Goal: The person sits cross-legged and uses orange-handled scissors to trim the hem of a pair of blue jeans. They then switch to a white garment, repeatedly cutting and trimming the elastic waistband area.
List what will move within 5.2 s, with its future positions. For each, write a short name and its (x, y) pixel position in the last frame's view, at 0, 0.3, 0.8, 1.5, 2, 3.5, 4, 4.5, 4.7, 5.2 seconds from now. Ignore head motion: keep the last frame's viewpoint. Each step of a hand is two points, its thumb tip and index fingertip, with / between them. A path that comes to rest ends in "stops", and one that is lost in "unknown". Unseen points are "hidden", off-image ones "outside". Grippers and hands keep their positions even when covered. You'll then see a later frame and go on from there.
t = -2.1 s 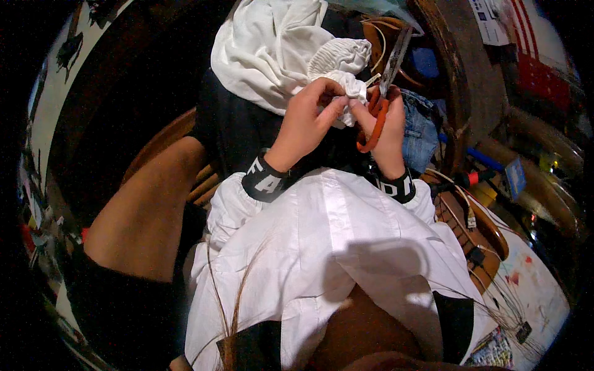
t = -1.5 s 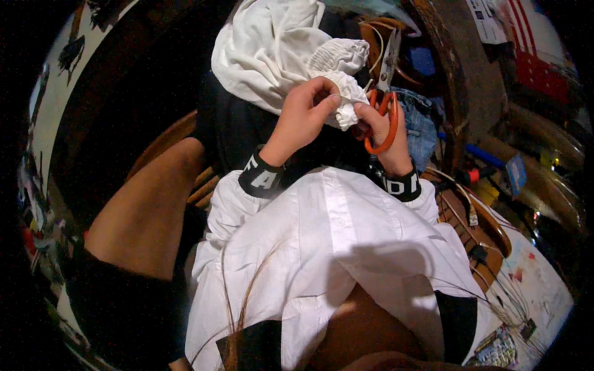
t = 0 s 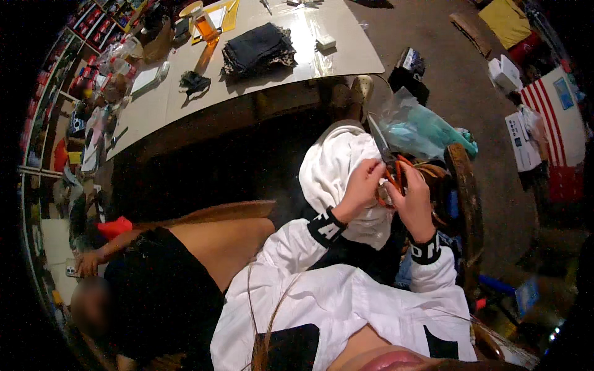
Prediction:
orange-handled scissors: (390, 165) (308, 70) (276, 56) (274, 63) stops
thin black blade: hidden hidden hidden hidden hidden outside outside outside (305, 1) (323, 22)
left hand: (382, 164)/(384, 164) (300, 64)/(311, 67) (265, 62)/(251, 63) (287, 177)/(281, 189) (265, 196)/(259, 205) (255, 216)/(251, 221) (256, 230)/(249, 235) (262, 257)/(257, 259) (259, 249)/(254, 251) (253, 233)/(249, 236)
right hand: (390, 181)/(400, 165) (434, 215)/(448, 189) (495, 233)/(495, 239) (457, 191)/(477, 179) (459, 191)/(477, 179) (437, 97)/(442, 84) outside outside outside outside

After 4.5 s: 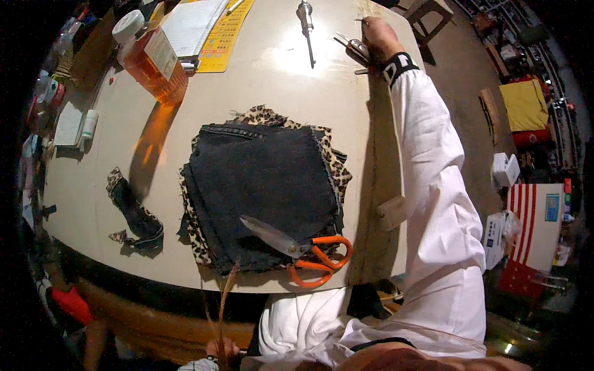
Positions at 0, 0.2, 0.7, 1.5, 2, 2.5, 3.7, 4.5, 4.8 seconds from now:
white garment with elastic waistband: (302, 321) (302, 321) (302, 321) (302, 321) (331, 322) (324, 324) (315, 335) (328, 335) (320, 342)
thin black blade: (362, 19) (362, 33) (399, 125) (409, 366) (384, 361) (365, 360) (335, 366) (350, 368) outside
left hand: (231, 348)/(226, 348) (230, 348)/(225, 349) (229, 349)/(225, 350) (216, 305)/(214, 305) (358, 345)/(354, 335) (312, 357)/(317, 345) (315, 356)/(314, 352) (342, 360)/(340, 358) (324, 369)/(322, 367)
right hand: (359, 26)/(358, 22) (365, 32)/(368, 29) (402, 48)/(407, 45) (407, 360)/(408, 356) (385, 359)/(385, 355) (366, 359)/(365, 355) (333, 367)/(333, 361) (346, 370)/(344, 366) outside/(353, 370)

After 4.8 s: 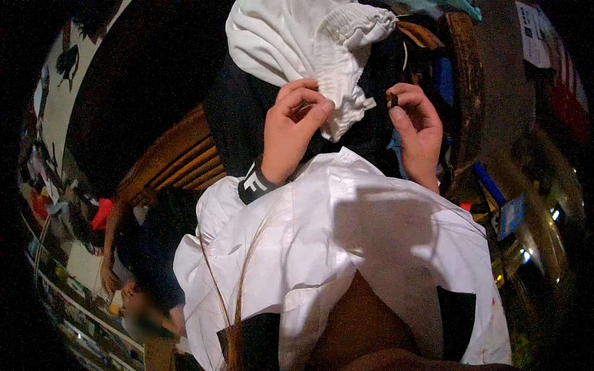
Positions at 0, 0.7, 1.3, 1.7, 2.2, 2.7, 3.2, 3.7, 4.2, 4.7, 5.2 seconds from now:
white garment with elastic waistband: (308, 51) (313, 49) (320, 51) (326, 53) (322, 53) (328, 54) (336, 55) (360, 56) (329, 54) (320, 62) (311, 95)
thin black blade: (393, 101) (391, 79) (380, 101) (385, 109) (383, 113) (384, 112) (387, 112) (409, 125) (404, 127) (414, 118) (379, 119)
left hand: (328, 100)/(327, 100) (372, 86)/(368, 73) (375, 108)/(372, 84) (376, 114)/(374, 89) (371, 117)/(373, 88) (374, 120)/(375, 95) (380, 124)/(382, 98) (395, 123)/(403, 96) (380, 108)/(386, 80) (357, 106)/(354, 63) (356, 129)/(349, 101)
right hand: (388, 111)/(391, 104) (395, 91)/(393, 82) (386, 117)/(387, 97) (393, 124)/(391, 105) (392, 125)/(387, 107) (393, 126)/(388, 108) (398, 124)/(390, 107) (422, 136)/(409, 119) (416, 136)/(400, 122) (420, 133)/(416, 117) (396, 131)/(396, 125)

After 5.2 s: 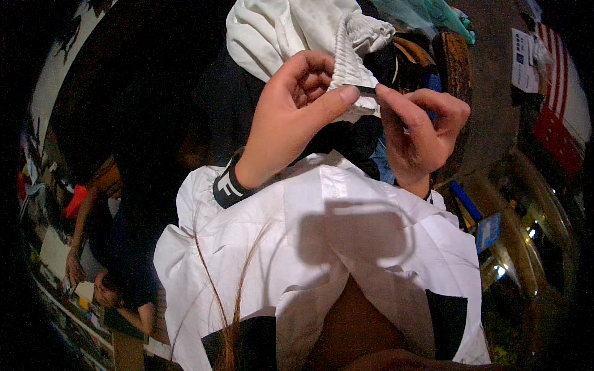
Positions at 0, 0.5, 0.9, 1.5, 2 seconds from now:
white garment with elastic waistband: (310, 43) (294, 47) (300, 44) (301, 43) (298, 47)
left hand: (348, 92)/(342, 70) (337, 97)/(327, 73) (343, 104)/(333, 72) (345, 107)/(335, 73) (346, 114)/(344, 92)
right hand: (385, 106)/(388, 93) (372, 94)/(376, 83) (386, 88)/(384, 87) (382, 84)/(381, 83) (377, 87)/(376, 88)

